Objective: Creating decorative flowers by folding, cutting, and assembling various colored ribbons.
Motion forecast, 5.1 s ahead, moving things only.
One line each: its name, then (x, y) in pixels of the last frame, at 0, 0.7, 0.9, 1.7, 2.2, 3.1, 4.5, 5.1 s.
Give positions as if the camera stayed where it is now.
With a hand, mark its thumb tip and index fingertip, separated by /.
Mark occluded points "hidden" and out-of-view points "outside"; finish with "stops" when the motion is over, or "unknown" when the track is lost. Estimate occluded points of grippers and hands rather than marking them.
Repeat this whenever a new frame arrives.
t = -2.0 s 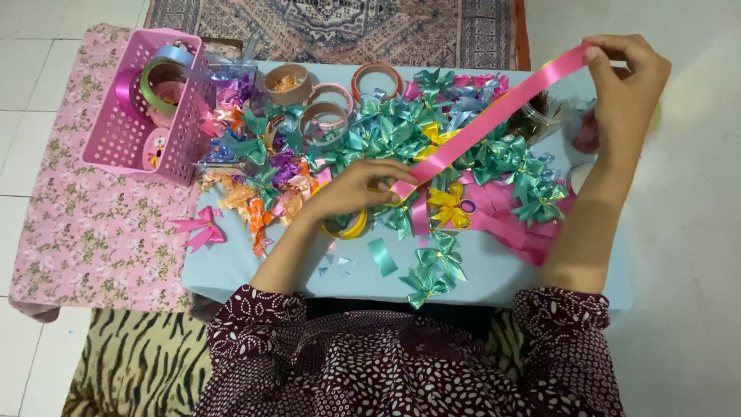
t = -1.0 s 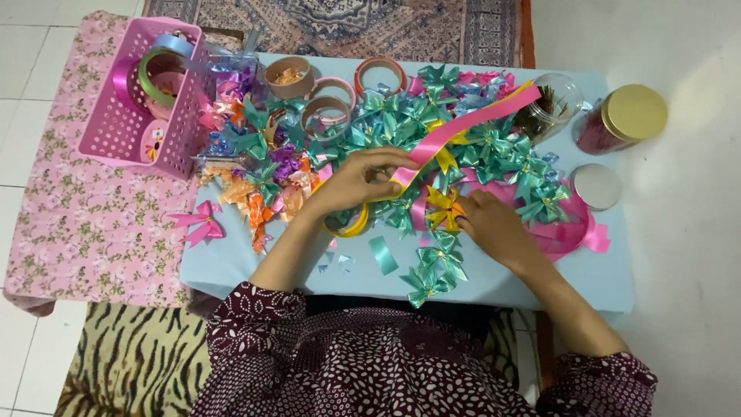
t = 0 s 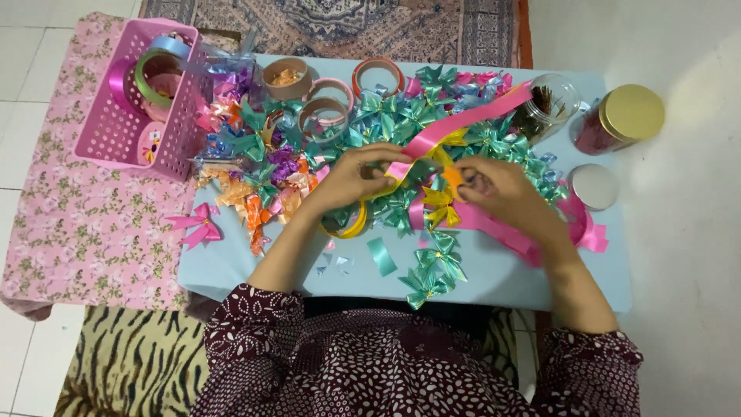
pink ribbon strip: (456, 122) (418, 129) (421, 130) (431, 140) (432, 142) (431, 140) (484, 167) (492, 150)
yellow ribbon strip: (446, 141) (445, 124) (447, 125) (452, 127) (453, 129) (453, 128) (503, 103) (562, 98)
orange-handled scissors: (452, 177) (432, 212) (431, 215) (431, 211) (431, 212) (441, 211) (480, 205) (480, 205)
left hand: (391, 181)/(408, 161) (390, 181)/(405, 159) (390, 182)/(407, 161) (398, 189)/(417, 171) (399, 191)/(418, 173) (398, 187)/(415, 169) (403, 206)/(425, 198) (387, 204)/(416, 193)
right hand: (462, 195)/(456, 169) (443, 228)/(427, 214) (442, 229)/(427, 213) (443, 226)/(426, 207) (442, 229)/(428, 208) (457, 222)/(443, 204) (551, 110)/(528, 115) (569, 111)/(574, 110)

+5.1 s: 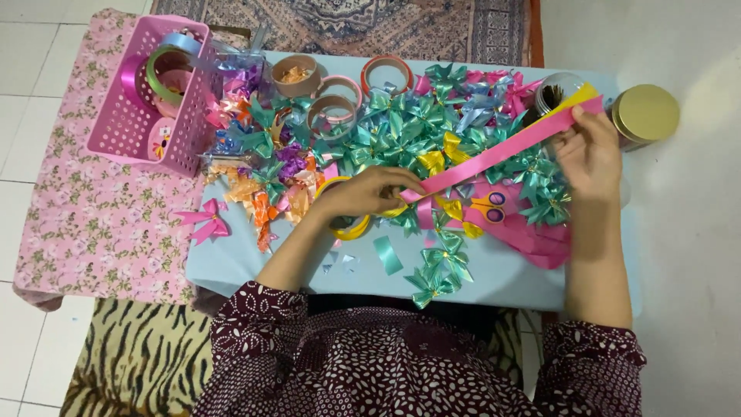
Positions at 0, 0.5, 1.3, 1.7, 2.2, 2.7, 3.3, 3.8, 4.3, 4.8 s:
pink ribbon strip: (500, 152) (485, 184) (455, 197) (452, 198) (447, 196) (476, 201) stops
yellow ribbon strip: (573, 100) (517, 158) (508, 177) (509, 177) (515, 172) (525, 121) (518, 137) (441, 155) (444, 145) (460, 143)
left hand: (393, 204)/(422, 193) (394, 206)/(419, 200) (405, 201)/(425, 204) (406, 197)/(425, 201) (407, 193)/(428, 193) (406, 183)/(420, 156) (399, 155)/(394, 141) (426, 113)/(426, 83) (442, 118)/(440, 96) (451, 163)/(461, 144)
right hand: (579, 113)/(585, 112) (568, 126)/(570, 104) (448, 201)/(440, 189) (443, 203)/(436, 191) (449, 187)/(438, 188) (535, 129)/(547, 92) (541, 137)/(548, 127) (466, 133)/(466, 112) (458, 138)/(457, 118) (466, 156)/(458, 135)

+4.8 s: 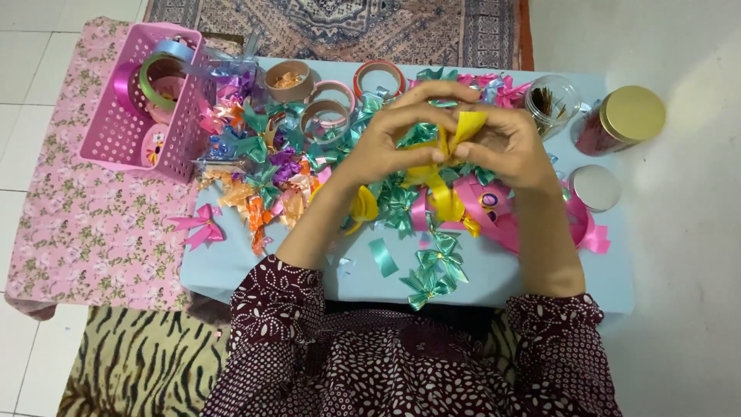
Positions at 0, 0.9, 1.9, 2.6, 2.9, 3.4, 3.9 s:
yellow ribbon strip: (454, 141) (431, 121) (432, 118) (427, 114) (432, 116) (438, 122) (437, 125)
left hand: (445, 161)/(455, 142) (436, 125)/(431, 126) (444, 118)/(453, 103) (440, 118)/(435, 111) (436, 119)/(441, 111) (439, 125)/(446, 115) (440, 125)/(442, 122)
right hand: (460, 154)/(452, 134) (441, 135)/(445, 113) (449, 131)/(450, 117) (455, 112)/(465, 73) (463, 107)/(470, 80) (465, 107)/(470, 85) (463, 129)/(468, 85)

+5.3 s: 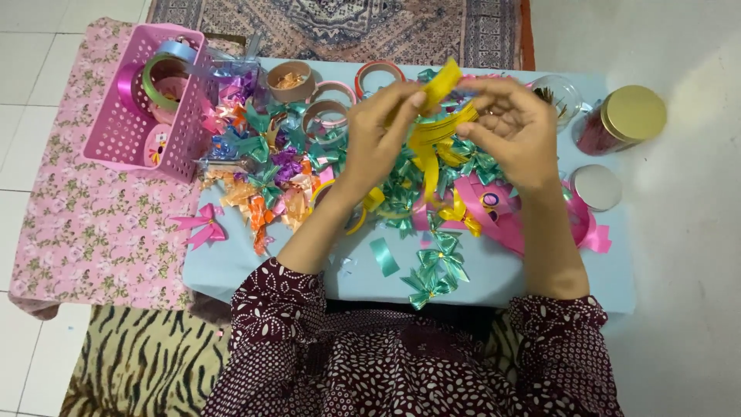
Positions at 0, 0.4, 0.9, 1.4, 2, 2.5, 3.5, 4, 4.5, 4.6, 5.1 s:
yellow ribbon strip: (431, 132) (423, 165) (433, 137) (442, 153) (443, 130) (442, 131) (505, 108) (525, 103) (537, 108) (539, 107) (542, 104)
left hand: (421, 99)/(430, 89) (437, 117)/(448, 108) (451, 134)/(465, 124) (451, 143)/(462, 137) (446, 130)/(459, 144) (445, 133)/(464, 140) (431, 161)/(449, 165) (425, 159)/(427, 153) (416, 179)/(409, 179) (420, 176)/(416, 174) (411, 175)/(427, 175)
right hand: (459, 131)/(466, 84) (459, 137)/(453, 135) (473, 114)/(479, 108) (464, 111)/(465, 101) (468, 112)/(473, 90) (466, 114)/(469, 89) (598, 38)/(607, 23) (635, 36)/(645, 20) (667, 35)/(676, 19) (672, 32)/(678, 16) (674, 25)/(679, 11)

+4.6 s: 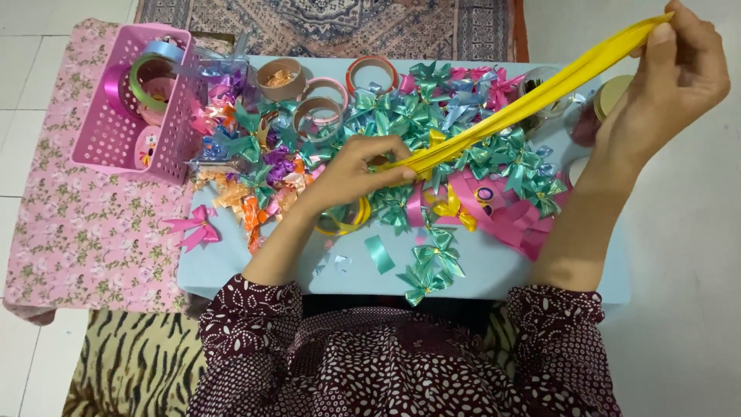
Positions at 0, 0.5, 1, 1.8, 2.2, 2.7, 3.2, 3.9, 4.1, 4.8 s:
yellow ribbon strip: (529, 102) (533, 99) (526, 96) (525, 99) (524, 100) (524, 100) (526, 99) (442, 133) (436, 139) (424, 136)
left hand: (413, 174)/(409, 172) (404, 173)/(420, 172) (403, 177)/(418, 171) (409, 183)/(422, 177) (410, 184)/(422, 178) (408, 187)/(422, 180) (410, 191)/(416, 188) (402, 174)/(410, 170) (398, 170)/(407, 165) (395, 173)/(406, 156)
right hand: (661, 23)/(667, 7) (664, 16)/(668, 2) (643, 13)/(648, 0) (639, 16)/(644, 1) (638, 15)/(643, 3) (640, 16)/(643, 3) (644, 13)/outside (564, 56)/(565, 35) (497, 144)/(491, 133) (486, 204)/(478, 201)

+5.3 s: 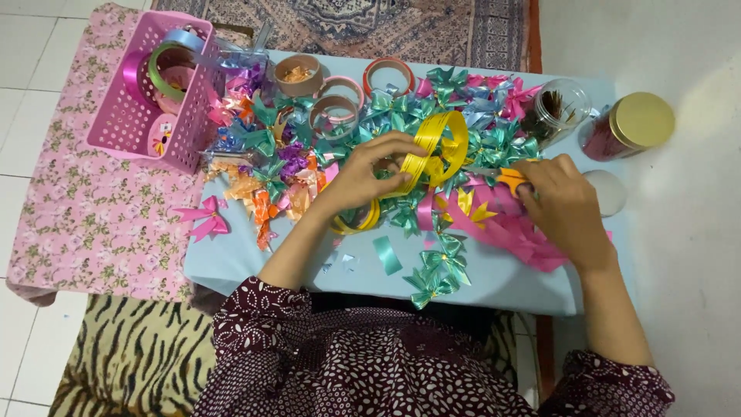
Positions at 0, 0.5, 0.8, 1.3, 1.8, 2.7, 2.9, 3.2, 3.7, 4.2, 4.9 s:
yellow ribbon strip: (442, 134) (449, 140) (453, 147) (447, 161) (449, 161) (439, 176) (434, 173) (434, 180) (429, 121) (386, 79) (426, 146)
orange-handled scissors: (507, 177) (457, 218) (455, 219) (455, 219) (452, 216) (478, 213) stops
left hand: (409, 177)/(425, 153) (410, 186)/(430, 162) (413, 191)/(434, 171) (416, 197)/(437, 179) (416, 200)/(439, 182) (418, 185)/(423, 179) (422, 186)/(418, 186) (415, 178)/(411, 176) (449, 164)/(492, 138) (365, 54)/(409, 42) (420, 73)/(435, 82)
right hand: (519, 183)/(514, 168) (468, 232)/(449, 205) (469, 232)/(448, 208) (467, 237)/(446, 206) (468, 230)/(446, 211) (456, 191)/(452, 169) (428, 189)/(425, 174) (442, 170)/(440, 167) (484, 142)/(497, 116) (489, 146)/(500, 127) (454, 150)/(452, 135)

